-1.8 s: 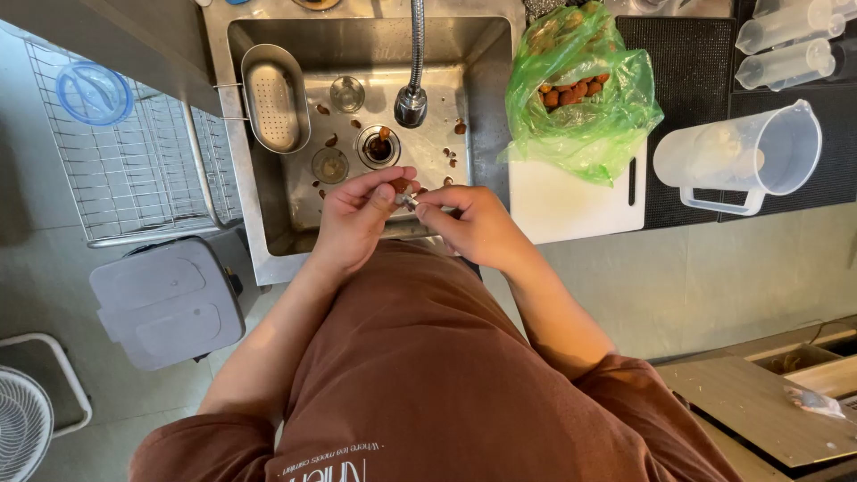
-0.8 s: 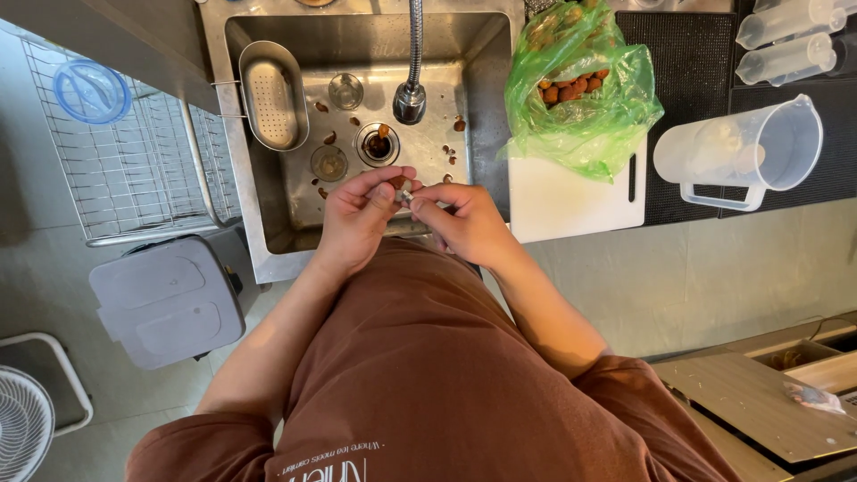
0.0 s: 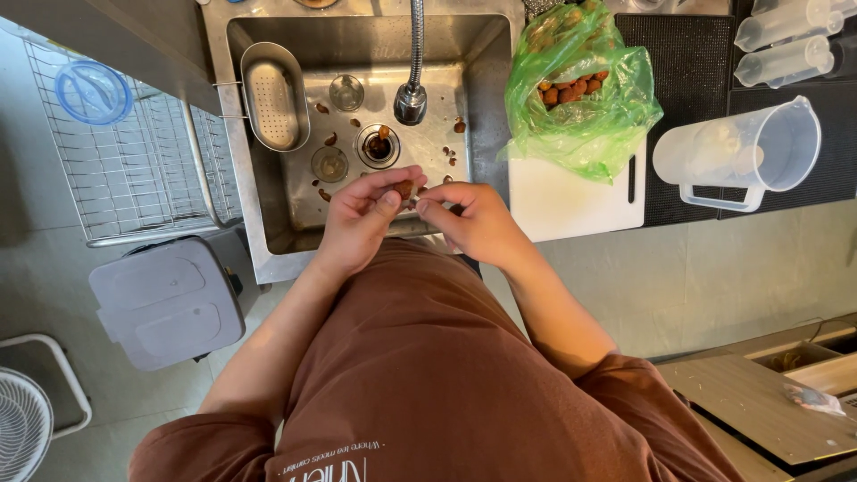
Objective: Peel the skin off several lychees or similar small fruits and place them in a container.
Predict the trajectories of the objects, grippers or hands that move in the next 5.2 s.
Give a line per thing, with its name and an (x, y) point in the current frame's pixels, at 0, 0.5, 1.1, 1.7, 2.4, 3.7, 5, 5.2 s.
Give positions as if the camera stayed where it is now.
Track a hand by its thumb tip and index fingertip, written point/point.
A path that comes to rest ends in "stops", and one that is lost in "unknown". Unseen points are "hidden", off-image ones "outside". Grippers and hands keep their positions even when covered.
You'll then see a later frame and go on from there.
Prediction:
right hand: (423, 208)/(418, 211) (425, 206)/(423, 197) (423, 206)/(423, 200) (430, 212)/(426, 197) (428, 209)/(428, 198) (429, 213)/(428, 198) (433, 215)/(430, 193) (432, 212)/(429, 185)

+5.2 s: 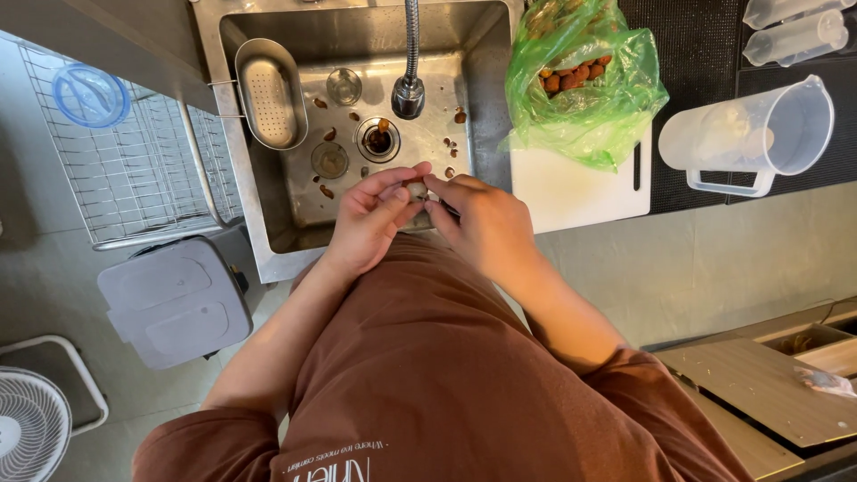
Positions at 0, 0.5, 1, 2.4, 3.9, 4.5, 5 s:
pale partly peeled lychee: (415, 191) (408, 187) (410, 178) stops
right hand: (432, 208)/(427, 180) (432, 223)/(440, 210) (433, 215)/(433, 186) (431, 205)/(418, 191) (428, 213)/(421, 175) (437, 212)/(425, 187) (429, 211)/(425, 184)

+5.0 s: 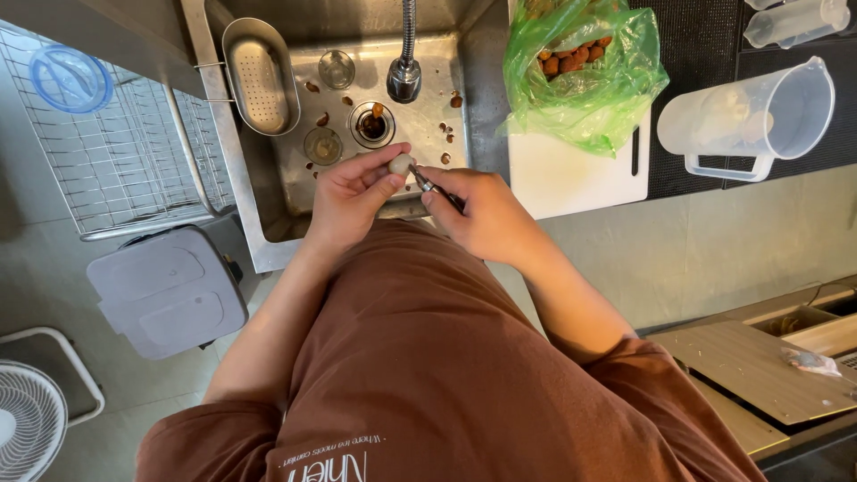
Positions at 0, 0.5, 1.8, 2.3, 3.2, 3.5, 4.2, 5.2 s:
left hand: (397, 179)/(400, 145) (400, 180)/(404, 148) (385, 166)/(390, 144) (391, 172)/(400, 150) (396, 180)/(409, 162) (398, 183)/(407, 161) (389, 172)/(388, 137) (388, 171)/(391, 137)

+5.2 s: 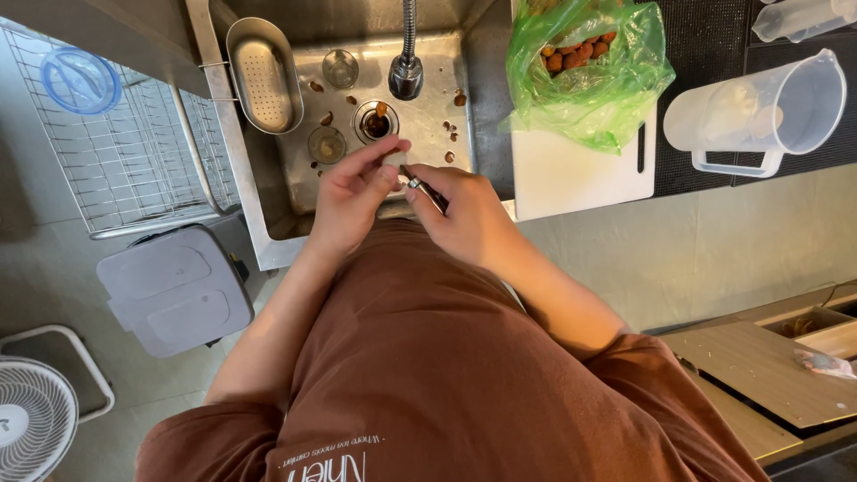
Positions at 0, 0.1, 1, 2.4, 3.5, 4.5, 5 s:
pale partly peeled lychee: (394, 161) (395, 164) (391, 164) (397, 161) (389, 161) (388, 160) (373, 152)
metal pitting tool: (427, 191) (426, 192) (425, 190) (423, 192) (430, 204) (429, 208) (447, 162)
left hand: (391, 171)/(393, 137) (393, 170)/(396, 144) (389, 169)/(394, 140) (386, 163)/(393, 137) (372, 156)/(388, 134) (374, 154)/(387, 138) (353, 147)/(367, 134)
right hand: (413, 194)/(411, 169) (410, 197)/(407, 176) (411, 197)/(400, 184) (410, 193)/(410, 168) (414, 191)/(396, 178) (426, 183)/(397, 187) (438, 171)/(438, 148)

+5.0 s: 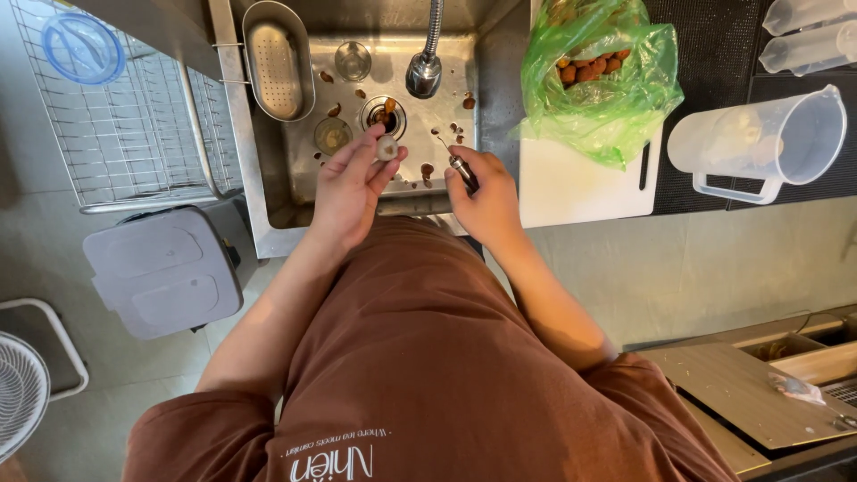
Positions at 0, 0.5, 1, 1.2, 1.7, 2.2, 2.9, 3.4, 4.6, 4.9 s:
pale partly peeled lychee: (386, 149) (412, 163) (417, 172) (422, 173) (423, 171) (419, 169) (408, 170) (403, 171) (583, 28) hidden
metal pitting tool: (459, 165) (445, 172) (426, 185) (443, 167) (464, 155) (481, 150) (495, 152) (483, 164) (605, 24) (640, 123)
strip of lychee peel: hidden hidden hidden hidden (432, 170) (442, 157) (445, 155) hidden hidden hidden
left hand: (367, 142)/(381, 131) (404, 164)/(408, 149) (410, 174)/(413, 161) (412, 178)/(415, 168) (406, 165)/(415, 154) (403, 164)/(411, 144) (414, 175)/(417, 154) (413, 181)/(413, 151) (335, 89)/(327, 65) (356, 15)/outside
right hand: (450, 172)/(452, 150) (421, 171)/(423, 159) (422, 190)/(424, 168) (430, 172)/(430, 161) (443, 153)/(446, 158) (463, 145)/(462, 149) (475, 139)/(471, 146) (455, 166)/(455, 153) (585, 24)/(603, 12) (613, 101)/(611, 97)

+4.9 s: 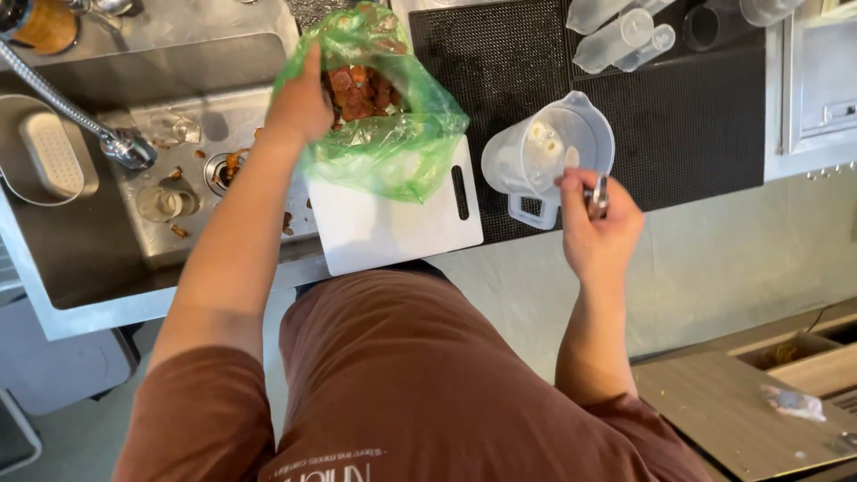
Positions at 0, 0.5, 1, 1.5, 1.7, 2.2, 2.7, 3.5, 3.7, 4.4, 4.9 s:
metal pitting tool: (597, 197) (556, 258) (542, 244) (492, 211) (471, 217) (468, 233) (471, 242) (456, 239) (449, 232) (439, 223) (455, 216)
red-brown lychee: hidden hidden hidden (424, 139) (439, 179) (432, 207) (429, 216) (421, 229) (419, 226) (411, 218) (403, 219)
left hand: (324, 95)/(317, 42) (340, 87)/(350, 59) (392, 101)/(377, 65) (424, 160)/(419, 117) (437, 199)/(444, 160) (433, 227)/(433, 192) (434, 234)/(436, 203) (430, 242)/(430, 219) (429, 239)/(425, 222) (419, 227)/(410, 208) (405, 232)/(403, 204)
right hand: (570, 178)/(568, 173) (529, 243)/(527, 237) (518, 231)/(516, 227) (478, 213)/(471, 213) (479, 202)/(455, 198) (459, 236)/(448, 207) (453, 241)/(445, 214) (444, 240)/(440, 228) (439, 234)/(434, 220) (425, 224)/(425, 210) (453, 222)/(449, 211)

